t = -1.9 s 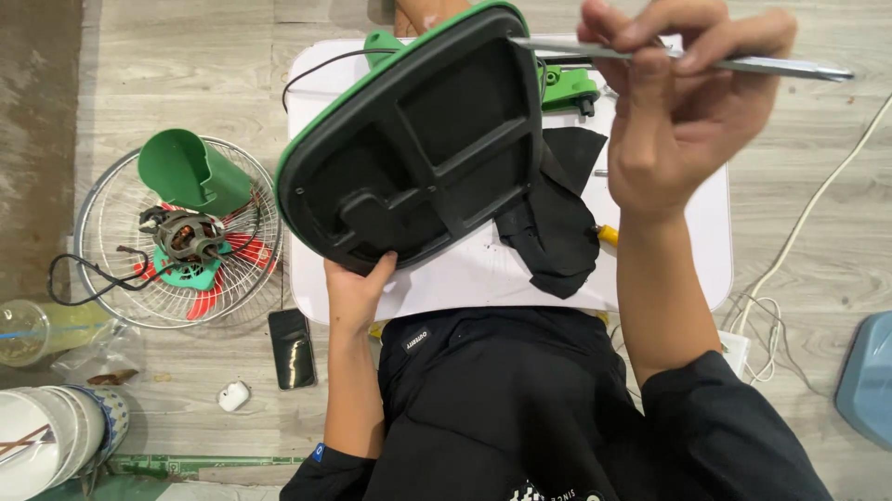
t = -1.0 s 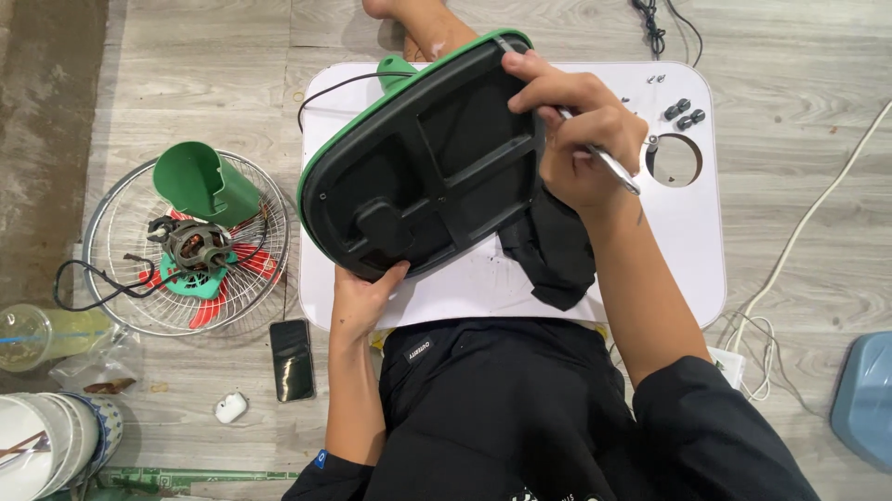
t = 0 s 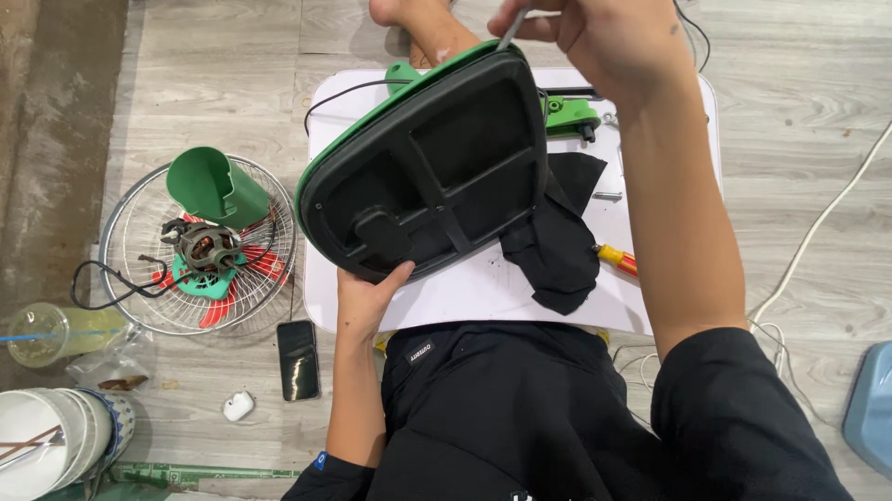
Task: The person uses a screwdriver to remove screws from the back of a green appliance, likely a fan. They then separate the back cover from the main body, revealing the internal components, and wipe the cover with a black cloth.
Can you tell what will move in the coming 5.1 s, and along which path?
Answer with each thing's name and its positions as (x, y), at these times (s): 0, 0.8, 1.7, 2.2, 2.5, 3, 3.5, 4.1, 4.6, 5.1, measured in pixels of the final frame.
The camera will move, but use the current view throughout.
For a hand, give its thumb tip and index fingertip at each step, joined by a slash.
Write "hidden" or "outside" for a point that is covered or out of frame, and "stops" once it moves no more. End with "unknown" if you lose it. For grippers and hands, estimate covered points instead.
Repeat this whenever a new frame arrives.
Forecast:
black plastic base cover: (428, 164) (451, 214) (535, 310) (538, 309) (524, 299) (514, 291) (512, 286) (508, 281) stops
green fan base housing: (397, 92) (413, 144) (398, 147) (398, 147) (398, 147) (398, 147) (383, 132) (251, 98) (241, 100) (255, 104)
metal screwdriver shaft: (517, 22) hidden (649, 238) (647, 249) (640, 255) (619, 255) (610, 255) stops
left hand: (408, 270)/(382, 243) (427, 279)/(306, 245) (447, 337)/(467, 329) (463, 314)/(441, 270) (451, 317)/(433, 249) (284, 264)/(223, 239) (279, 177)/(291, 173) (202, 108)/(223, 98) (232, 132)/(238, 128) (268, 158)/(277, 160)
right hand: outside outside/(640, 40) (627, 244)/(610, 224) (622, 268)/(609, 232) (611, 274)/(603, 236) (594, 271)/(585, 234) (589, 268)/(582, 228) stops

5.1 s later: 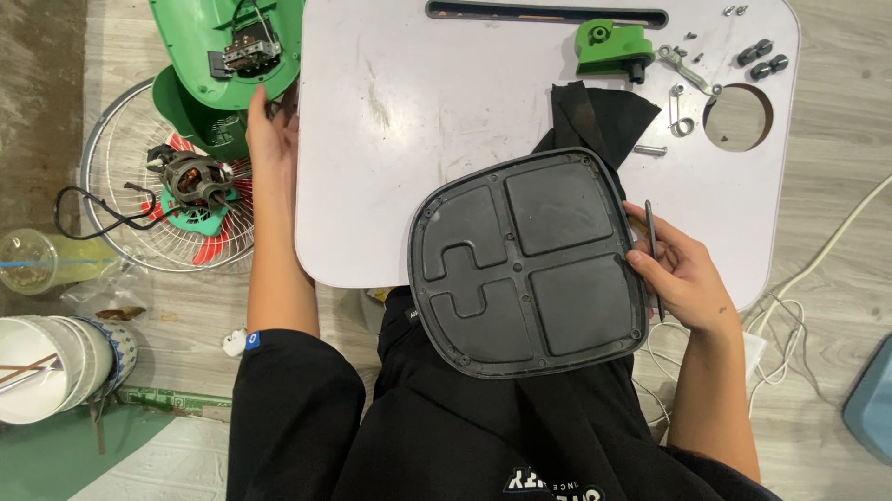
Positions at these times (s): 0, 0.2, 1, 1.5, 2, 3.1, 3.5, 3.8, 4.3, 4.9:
black plastic base cover: (530, 263) (531, 260) (510, 215) (416, 162) (416, 155) (418, 150) (447, 169) (475, 164) (473, 166) (473, 158)
metal screwdriver shaft: (652, 257) (656, 257) (668, 218) (747, 183) (710, 214) (707, 226) stops
black cloth: (602, 122) (602, 122) (602, 122) (602, 122) (602, 122) (620, 165) (509, 173) (454, 170) stops
left hand: (260, 91)/(271, 90) (255, 120)/(263, 116) (402, 275)/(401, 218) (342, 226)/(355, 190) (339, 206)/(351, 181) (312, 193)/(342, 171) (382, 203)/(324, 157) (374, 202)/(339, 147) (362, 198)/(355, 153) (364, 190)/(355, 149)
right hand: (631, 258)/(624, 210) (633, 257)/(627, 209) (640, 237)/(646, 186) (746, 204)/(744, 171) (703, 195)/(705, 178) (701, 172)/(705, 164) (524, 241)/(527, 234) (402, 228)/(391, 198) (401, 225)/(416, 205) (400, 219)/(403, 206)

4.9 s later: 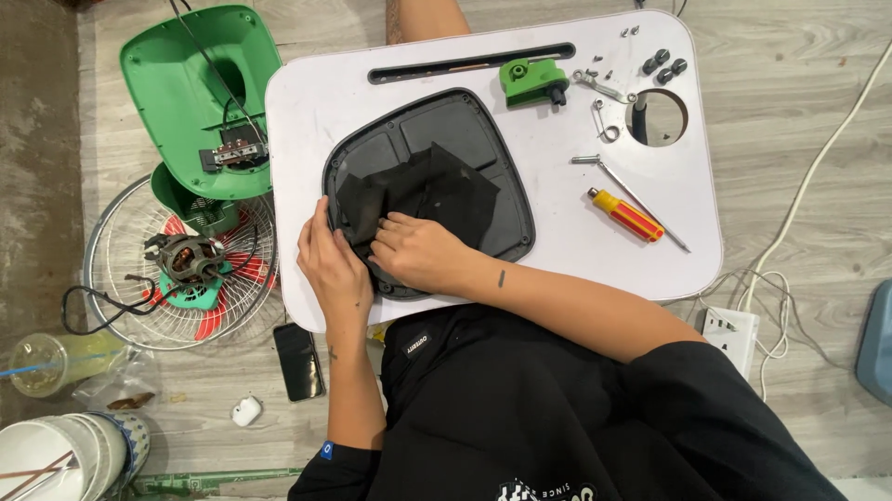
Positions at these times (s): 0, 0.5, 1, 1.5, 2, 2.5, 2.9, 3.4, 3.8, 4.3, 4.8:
black cloth: (418, 202) (410, 183) (469, 126) (457, 194) (458, 201) (456, 211) (449, 181) (445, 187) (458, 217) (497, 201) (531, 112)
left hand: (337, 231)/(324, 198) (334, 239)/(333, 195) (347, 242)/(332, 194) (333, 234)/(333, 188) (330, 237)/(332, 187) (333, 238)/(335, 188) (335, 236)/(341, 191) (331, 234)/(337, 192) (332, 233)/(338, 193) (333, 234)/(340, 196) (346, 246)/(345, 205)
right hand: (373, 252)/(374, 241) (357, 247)/(341, 213) (403, 177)/(415, 120) (395, 288)/(386, 221) (404, 254)/(407, 245) (407, 281)/(392, 258) (370, 250)/(371, 183) (393, 266)/(380, 218) (415, 303)/(391, 286) (460, 280)/(458, 271) (628, 75)/(602, 126)

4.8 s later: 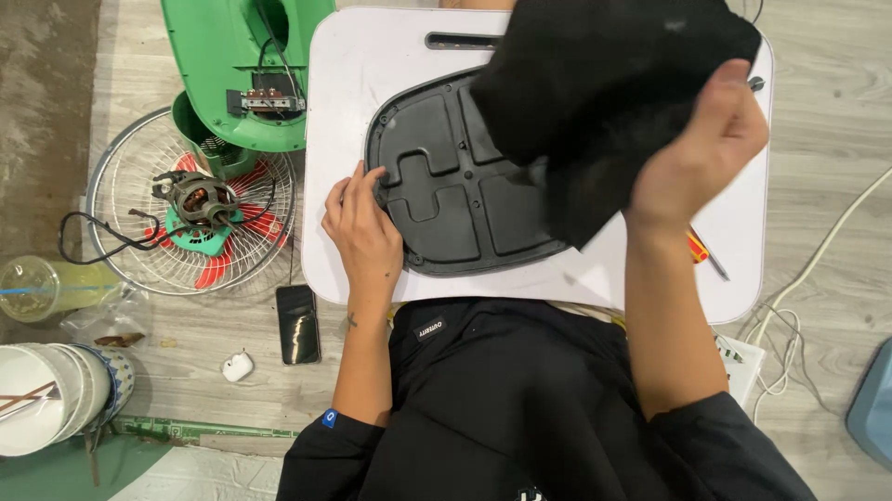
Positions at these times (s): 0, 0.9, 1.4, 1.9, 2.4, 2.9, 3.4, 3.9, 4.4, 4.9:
black plastic base cover: (471, 174) (482, 192) (479, 175) (485, 173) (485, 175) (484, 182) (488, 199) stops
black cloth: (606, 100) (475, 124) (454, 102) (432, 101) (452, 112) (464, 117) (451, 129) (437, 141) (446, 142) (401, 67)
left hand: (376, 217)/(382, 172) (413, 134)/(399, 106) (419, 114)/(405, 83) (403, 99)/(396, 63) (398, 109)/(405, 69) (395, 105)/(402, 74) (404, 117)/(395, 95) (395, 112)/(397, 84) (447, 154)/(439, 123) (381, 85)/(380, 66)
right hand: (740, 73)/(687, 126) (544, 58)/(551, 13) (457, 113)/(484, 82) (412, 145)/(403, 110) (466, 127)/(467, 82) (485, 117)/(529, 69) (477, 119)/(508, 76) (455, 147)/(448, 111) (455, 147)/(453, 135) (431, 175)/(476, 167)

